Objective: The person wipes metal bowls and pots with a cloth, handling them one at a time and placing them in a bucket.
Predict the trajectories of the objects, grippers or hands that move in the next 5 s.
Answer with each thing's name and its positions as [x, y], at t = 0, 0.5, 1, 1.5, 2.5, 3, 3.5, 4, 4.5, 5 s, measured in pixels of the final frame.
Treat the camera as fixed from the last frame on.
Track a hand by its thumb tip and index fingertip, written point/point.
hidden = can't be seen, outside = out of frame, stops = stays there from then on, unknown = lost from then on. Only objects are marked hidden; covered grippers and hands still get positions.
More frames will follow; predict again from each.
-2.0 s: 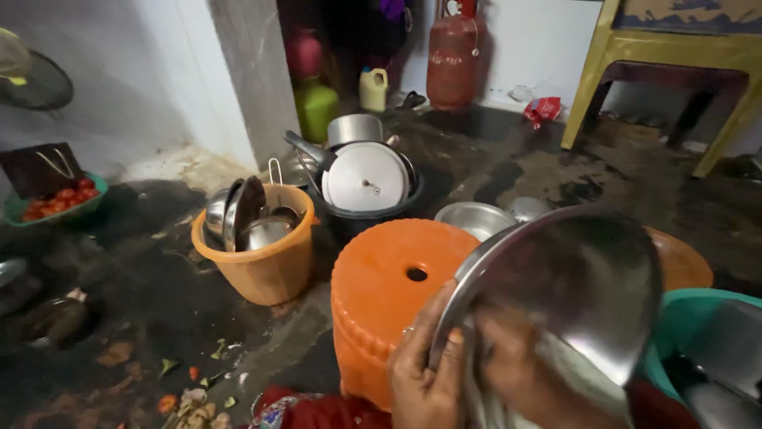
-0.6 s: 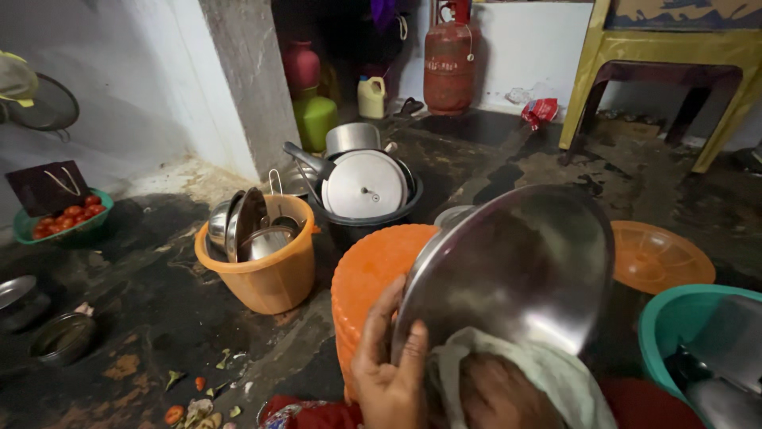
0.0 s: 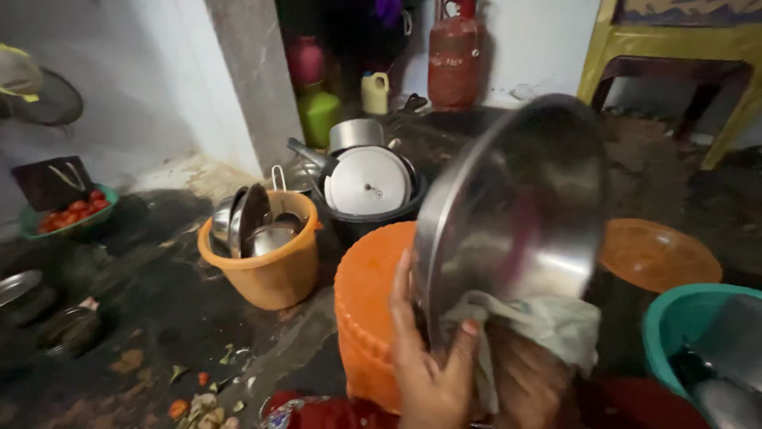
large shiny steel bowl: [510, 232] [489, 272] [466, 278] [486, 320] [533, 327] [530, 325] [512, 364] [530, 334] [524, 313] [540, 326]
pale green cloth: [524, 331] [500, 363] [494, 363] [484, 380] [487, 414] [515, 374] [491, 376] [507, 351] [565, 387] [573, 389]
left hand: [459, 309]/[403, 251] [437, 315]/[394, 262] [412, 326]/[376, 285] [426, 344]/[404, 307] [476, 352]/[437, 293] [481, 364]/[438, 306] [467, 403]/[427, 355] [473, 369]/[438, 314] [472, 358]/[428, 288] [481, 358]/[445, 286]
right hand: [477, 370]/[475, 344] [457, 391]/[451, 368] [441, 397]/[437, 380] [459, 409]/[454, 391] [490, 365]/[485, 350] [503, 322]/[505, 304] [493, 384]/[490, 348] [500, 321]/[500, 300] [498, 333]/[496, 303] [462, 347]/[483, 301]

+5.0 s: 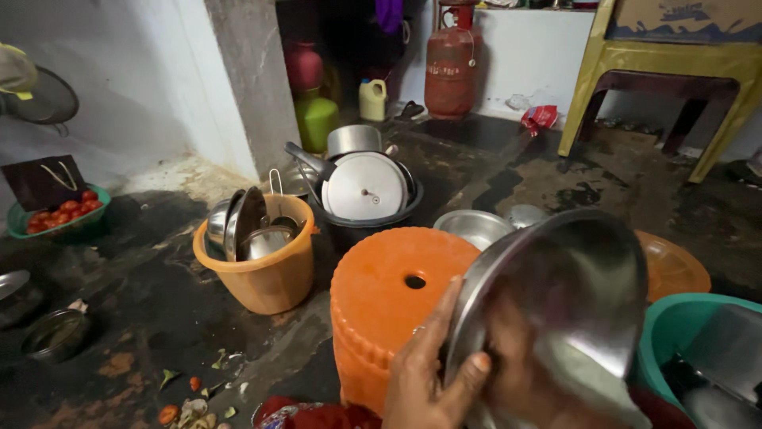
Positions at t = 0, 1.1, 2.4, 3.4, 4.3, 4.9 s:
large shiny steel bowl: [548, 324] [479, 277] [510, 319] [480, 304] [520, 382] [556, 348]
pale green cloth: [577, 387] [502, 360] [472, 367] [487, 372] [462, 425] [534, 373]
left hand: [489, 354]/[453, 284] [422, 323]/[390, 265] [460, 333]/[430, 288] [425, 319]/[399, 274] [451, 343]/[453, 334] [465, 367]/[478, 317]
right hand: [468, 345]/[489, 300] [460, 413]/[449, 368] [480, 387]/[464, 352] [467, 405]/[463, 371] [453, 402]/[458, 370] [456, 388]/[465, 337]

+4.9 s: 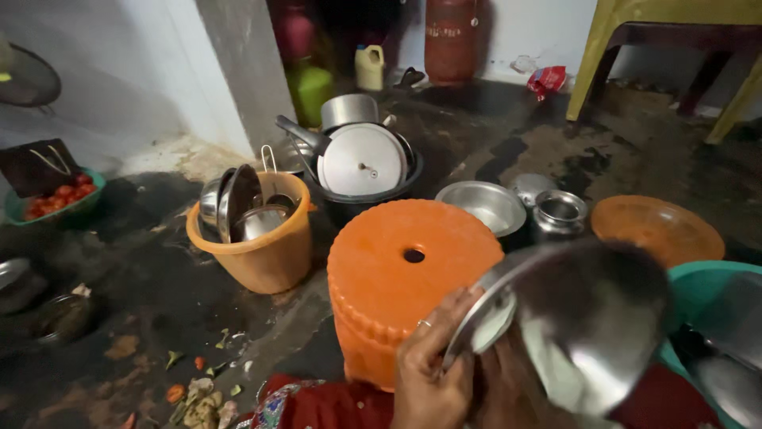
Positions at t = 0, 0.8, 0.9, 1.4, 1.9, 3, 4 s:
large shiny steel bowl: [562, 328] [516, 155] [501, 149] [482, 140] [439, 169] [398, 168] [425, 232]
pale green cloth: [538, 352] [500, 290] [497, 258] [461, 280] [482, 304] [435, 258] [488, 124]
left hand: [465, 348]/[478, 296] [425, 288]/[361, 233] [442, 283]/[374, 232] [391, 282]/[373, 235] [362, 286]/[351, 240] [340, 229]/[345, 217] [347, 219]/[341, 227]
right hand: [456, 367]/[466, 316] [486, 317]/[488, 289] [461, 317]/[463, 290] [449, 335]/[451, 296] [453, 311]/[462, 293] [442, 284]/[442, 264] [504, 128]/[494, 126]

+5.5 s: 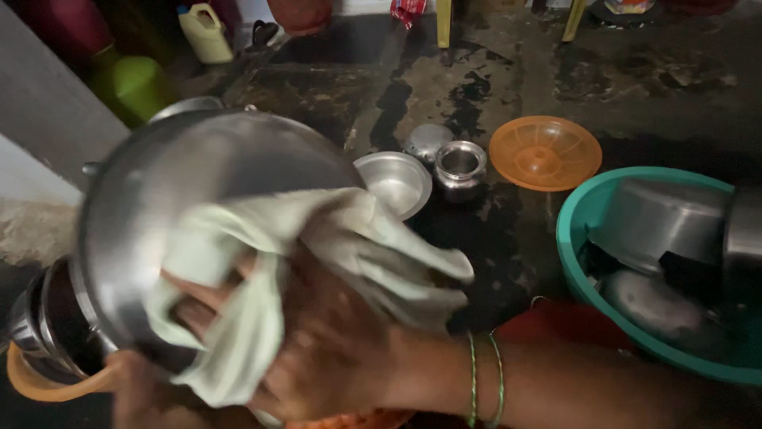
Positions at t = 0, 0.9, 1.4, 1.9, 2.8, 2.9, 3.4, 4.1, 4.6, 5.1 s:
large shiny steel bowl: [220, 232] [264, 310] [215, 285] [112, 240] [488, 157] [556, 144] [699, 192] [646, 216] [629, 216] [627, 221]
pale green cloth: [286, 268] [370, 252] [379, 256] [341, 321] [297, 321] stops
left hand: [179, 357]/[200, 334] [158, 363]/[158, 333] [99, 372]/[107, 343] [64, 378]/[92, 328] [401, 202]/[413, 189] [468, 188]/[469, 177] [631, 261]/[597, 222] [625, 276]/[582, 252] [631, 285]/[586, 248] [634, 295]/[608, 254]
right hand: [242, 375]/[215, 311] [234, 160]/[215, 176] [309, 135]/[300, 150] [315, 271]/[305, 271] [642, 158]/[596, 149] [710, 171]/[661, 165] outside [758, 243]/[725, 236] [715, 244]/[684, 241] [678, 257]/[703, 243]

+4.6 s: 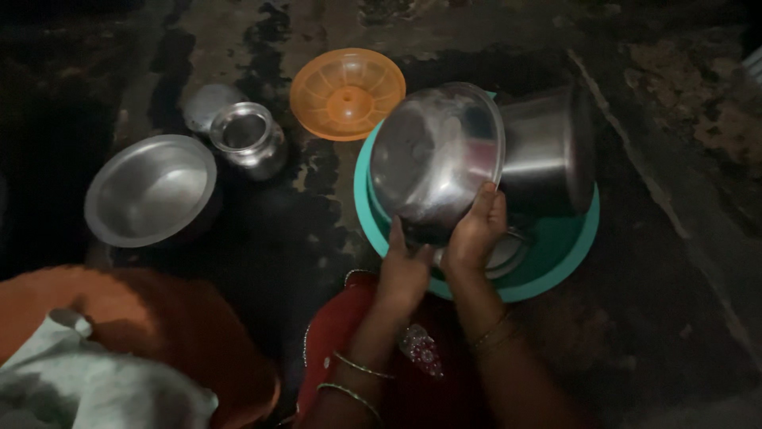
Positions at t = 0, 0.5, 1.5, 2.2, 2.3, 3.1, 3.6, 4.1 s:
large shiny steel bowl: [437, 161] [426, 171] outside stops
pale green cloth: [95, 384] [95, 384] [165, 353] [211, 268] [243, 251] [229, 222] [175, 202] [222, 240]
dull aluminium pot with flat rim: [151, 192] [151, 192] [151, 192] [151, 192] [151, 192] [151, 192] [117, 189] [45, 187]
left hand: [431, 245]/[392, 213] [432, 257]/[409, 217] outside outside [10, 293]/outside [68, 275]/[69, 252] [53, 282]/[53, 258] outside
right hand: [490, 186]/[470, 187] [467, 204]/[486, 184] outside [128, 280]/[95, 256] [143, 235]/[128, 207] [179, 246]/[160, 231] [125, 219]/[109, 202] [156, 264]/[101, 250]

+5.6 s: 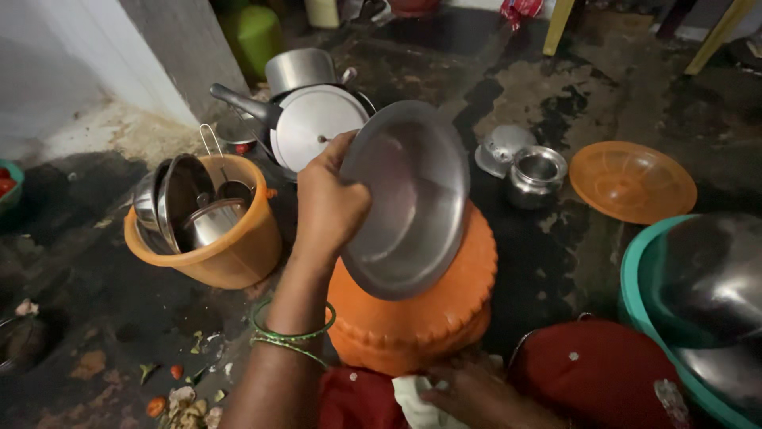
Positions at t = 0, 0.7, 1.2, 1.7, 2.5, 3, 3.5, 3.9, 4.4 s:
pale green cloth: [429, 400] [470, 178] [401, 178] [412, 174] [424, 210] [419, 192] [437, 230] [398, 147] [424, 225]
dull aluminium pot with flat rim: [402, 200] [390, 162] [387, 200] [406, 202] [398, 191] [409, 208] [409, 204] [405, 206] [396, 210]
left hand: [355, 188]/[363, 140] [367, 174]/[360, 126] [360, 192]/[365, 140] [376, 193]/[392, 141] [358, 203]/[366, 132] [365, 190]/[388, 136] [358, 179]/[374, 127] [369, 116]/[375, 151] [386, 134]/[385, 135]
right hand: [437, 396]/[428, 375] [575, 72]/[556, 53] [424, 91]/[411, 80] [430, 109]/[414, 98] [484, 112]/[475, 102] [455, 106]/[442, 96] [525, 183]/[515, 173] [412, 143]/[400, 134] [431, 219]/[433, 186]

